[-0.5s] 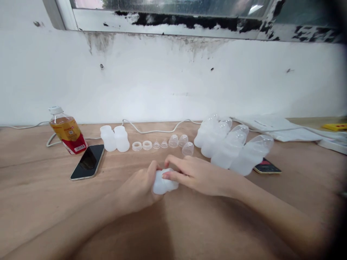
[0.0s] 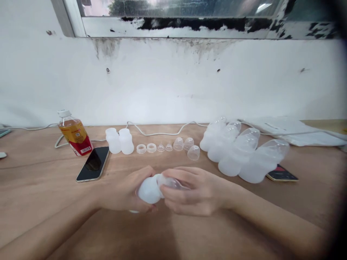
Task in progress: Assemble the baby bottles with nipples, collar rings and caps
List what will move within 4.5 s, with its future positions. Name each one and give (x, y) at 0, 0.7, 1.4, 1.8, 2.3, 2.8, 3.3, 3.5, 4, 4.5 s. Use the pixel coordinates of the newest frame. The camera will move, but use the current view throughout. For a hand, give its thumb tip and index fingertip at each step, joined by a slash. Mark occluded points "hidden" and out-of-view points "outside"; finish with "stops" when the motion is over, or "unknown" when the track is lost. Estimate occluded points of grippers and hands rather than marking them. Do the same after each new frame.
frosted baby bottle body: (145, 194) (109, 154) stops
frosted baby bottle body: (233, 161) (233, 161) (233, 161) (233, 161) (233, 161) (233, 161) (232, 161) (218, 166) (146, 177) (147, 163)
clear dome cap: (250, 138) (250, 138) (250, 138) (250, 138) (250, 138) (250, 138) (240, 140) (235, 141) (176, 175) (186, 147)
white collar ring: (163, 186) (176, 173) (157, 171) (156, 160) (153, 159) stops
white collar ring: hidden hidden hidden hidden hidden hidden hidden (230, 150) (167, 176) (155, 160)
clear silicone nipple: (173, 185) (177, 170) (159, 168) (162, 159) (165, 155) (163, 154) (164, 155) (164, 155) (164, 155) hidden
left hand: (149, 209)/(154, 186) (117, 153)/(105, 145) (163, 176)/(162, 166) (164, 166)/(162, 157) (152, 163)/(155, 160) (151, 160)/(153, 156) (151, 160)/(152, 153) (160, 164)/(161, 149) (171, 184)/(171, 168) (167, 169)/(159, 154)
right hand: (173, 197)/(171, 199) (176, 176)/(173, 167) (160, 167)/(160, 169) (161, 157)/(160, 161) (165, 155)/(165, 151) (164, 155)/(163, 149) (232, 147)/(242, 140) (221, 155)/(225, 147) (172, 176)/(178, 178) (189, 155)/(181, 144)

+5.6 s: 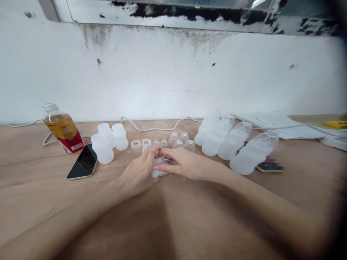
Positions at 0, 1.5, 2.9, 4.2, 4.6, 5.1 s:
frosted baby bottle body: (147, 171) (134, 162) (119, 147) stops
white collar ring: (159, 167) (162, 154) (155, 169) (137, 151) stops
clear silicone nipple: (166, 165) (166, 152) (160, 167) (166, 148) stops
left hand: (163, 173)/(161, 150) (143, 161)/(141, 150) (157, 176)/(157, 165) (137, 155)/(144, 152) (137, 155)/(144, 152) (155, 158)/(156, 151)
right hand: (156, 165)/(156, 164) (169, 160)/(157, 150) (160, 166)/(157, 167) (166, 151)/(164, 145) (196, 121)/(201, 114) (217, 138)/(225, 132)

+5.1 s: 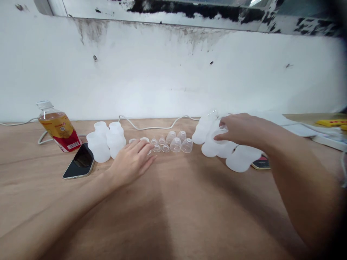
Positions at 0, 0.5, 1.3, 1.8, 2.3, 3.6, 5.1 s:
frosted baby bottle body: (213, 144) (150, 171) (143, 169) (138, 173) (129, 177) (149, 188) (96, 171)
clear dome cap: (227, 125) (169, 159) (166, 157) (165, 159) hidden (191, 153) (191, 153)
white collar ring: hidden (161, 163) (156, 162) (154, 164) (140, 163) (160, 181) (164, 163)
clear silicone nipple: hidden hidden (164, 158) (162, 160) (143, 159) hidden (166, 162)
left hand: (153, 156)/(154, 149) (165, 173)/(164, 158) (162, 174)/(161, 165) (162, 180)/(162, 165) (145, 172)/(153, 155) (163, 190)/(160, 164) (106, 170)/(94, 155)
right hand: (214, 136)/(222, 130) (162, 165)/(166, 160) (163, 167)/(162, 157) (162, 171)/(160, 158) unknown

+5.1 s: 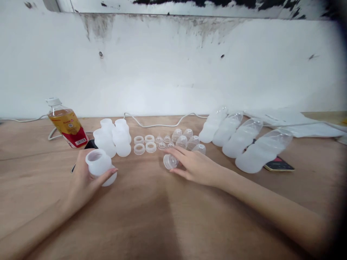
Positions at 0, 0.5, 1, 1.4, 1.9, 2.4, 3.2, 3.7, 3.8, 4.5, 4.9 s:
frosted baby bottle body: (102, 168) (100, 156) stops
frosted baby bottle body: (209, 131) (209, 131) (209, 131) (209, 131) (209, 131) (209, 131) (206, 117) (145, 172) (150, 173) (147, 175) (147, 174)
clear dome cap: (220, 115) (220, 115) (220, 115) (220, 115) (220, 115) (220, 115) (232, 111) (174, 167) stops
white collar ring: (170, 162) (167, 166) (162, 167) (156, 161) (154, 157) stops
white collar ring: hidden hidden hidden hidden hidden hidden (224, 113) (166, 170) (166, 170) (161, 171) (162, 172)
clear silicone nipple: (172, 161) (170, 164) (165, 164) (166, 154) stops
left hand: (112, 167)/(101, 152) (112, 160)/(90, 140) (167, 171)/(162, 164) (156, 165)/(154, 158) (153, 163)/(152, 154) (153, 163)/(154, 151) (159, 162)/(161, 144) (167, 179)/(169, 160) (169, 179)/(168, 163) (172, 178)/(161, 165) (167, 164)/(159, 169)
right hand: (173, 167)/(165, 154) (168, 167)/(163, 160) (166, 162)/(165, 162) (167, 155)/(166, 153) (169, 155)/(166, 149) (181, 142)/(177, 134) (209, 119)/(219, 107) (165, 157)/(167, 164) (165, 158)/(168, 165) (163, 165)/(164, 167) (163, 164)/(163, 167)

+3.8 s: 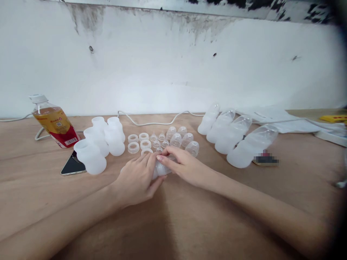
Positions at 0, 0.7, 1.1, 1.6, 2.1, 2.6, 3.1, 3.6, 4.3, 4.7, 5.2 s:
frosted baby bottle body: (144, 172) (141, 174) (141, 173) (143, 170) (139, 162) (140, 162) (145, 172) (146, 171) (121, 166) (111, 160) (113, 150)
clear dome cap: (168, 164) (166, 165) (165, 165) (165, 162) (186, 140) (181, 150) stops
white collar ring: (160, 168) (155, 169) (156, 170) (155, 166) (149, 158) (151, 158) (158, 169) (158, 168) (166, 161) (167, 169) (165, 168)
clear silicone nipple: hidden hidden hidden hidden (156, 155) (158, 155) (167, 167) (167, 165) (171, 160) (170, 169) (168, 167)
left hand: (162, 177)/(161, 161) (166, 176)/(155, 163) (161, 162)/(153, 167) (169, 177)/(159, 165) (162, 169)/(157, 154) (161, 169)/(155, 155) (162, 180)/(159, 154) (160, 178)/(160, 152) (134, 174)/(129, 156) (115, 160)/(111, 145) (115, 154)/(112, 138)
right hand: (158, 156)/(162, 163) (156, 163)/(157, 165) (156, 162)/(157, 165) (158, 162)/(158, 164) (181, 150)/(177, 140) (176, 154)/(176, 144) (155, 174)/(157, 171) (159, 166)/(161, 166) (173, 165)/(162, 156) (167, 179)/(162, 164) (166, 176)/(165, 162)

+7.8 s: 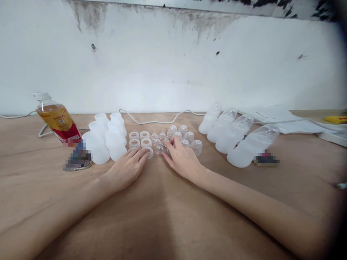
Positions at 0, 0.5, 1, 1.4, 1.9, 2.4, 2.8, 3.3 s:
capped frosted baby bottle: (252, 146) (252, 146) (252, 146) (252, 146) (252, 146) (251, 152) (153, 174) (152, 179)
left hand: (143, 162)/(150, 154) (143, 161)/(149, 153) (137, 162)/(139, 159) (138, 164)/(144, 161) (138, 163)/(143, 160) (145, 164)/(152, 152) (162, 182)/(161, 158) (162, 186)/(158, 169)
right hand: (165, 152)/(165, 144) (169, 151)/(163, 143) (164, 157)/(162, 153) (163, 157)/(158, 151) (174, 141)/(169, 133) (239, 140)/(253, 136) (163, 168)/(168, 165) (161, 190)/(161, 173)

